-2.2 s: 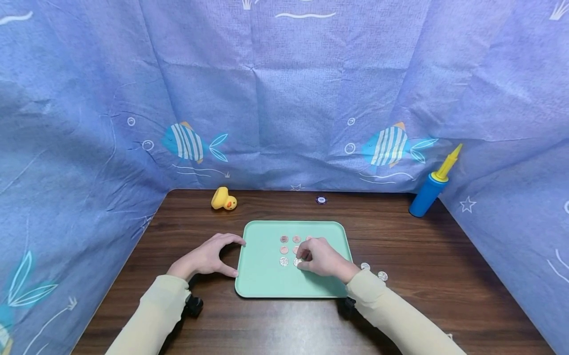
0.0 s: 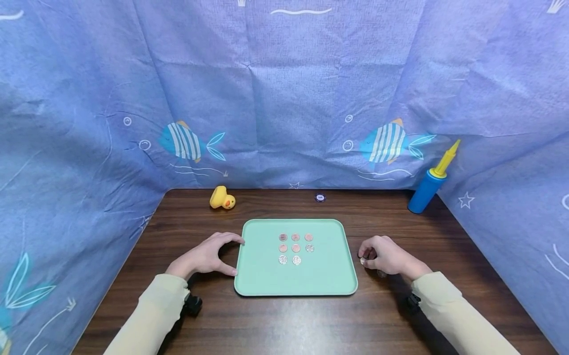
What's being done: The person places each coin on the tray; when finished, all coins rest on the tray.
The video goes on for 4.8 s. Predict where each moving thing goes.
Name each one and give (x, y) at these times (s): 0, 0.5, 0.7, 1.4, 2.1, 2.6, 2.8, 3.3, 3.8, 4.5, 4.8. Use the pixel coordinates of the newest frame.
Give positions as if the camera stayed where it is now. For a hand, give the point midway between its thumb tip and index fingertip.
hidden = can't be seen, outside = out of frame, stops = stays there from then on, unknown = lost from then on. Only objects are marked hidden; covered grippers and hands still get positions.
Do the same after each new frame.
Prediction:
silver coin: (364, 261) (363, 261) (363, 261) (365, 257) (348, 249) (320, 255) (314, 258) (312, 259) stops
right hand: (363, 264) (362, 264) (362, 264) (366, 259) (348, 249) (320, 257) (314, 259) (312, 262) (312, 263) (319, 258) (335, 252)

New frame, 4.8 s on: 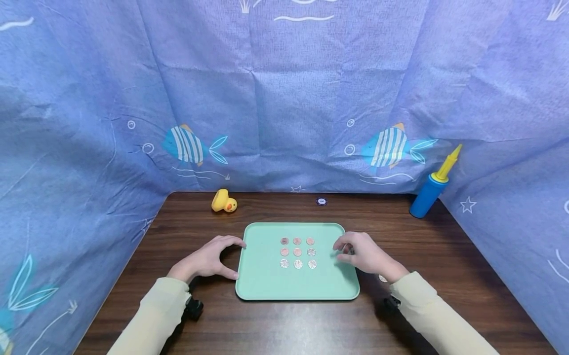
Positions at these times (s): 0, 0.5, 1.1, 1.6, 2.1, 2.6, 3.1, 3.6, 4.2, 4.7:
silver coin: (383, 278) (383, 278) (382, 276) (381, 274) (382, 274) (381, 273) (381, 272) (374, 263) (341, 256) (312, 261)
right hand: (337, 256) (366, 268) (382, 279) (381, 278) (381, 278) (381, 277) (381, 274) (373, 265) (340, 258) (313, 264)

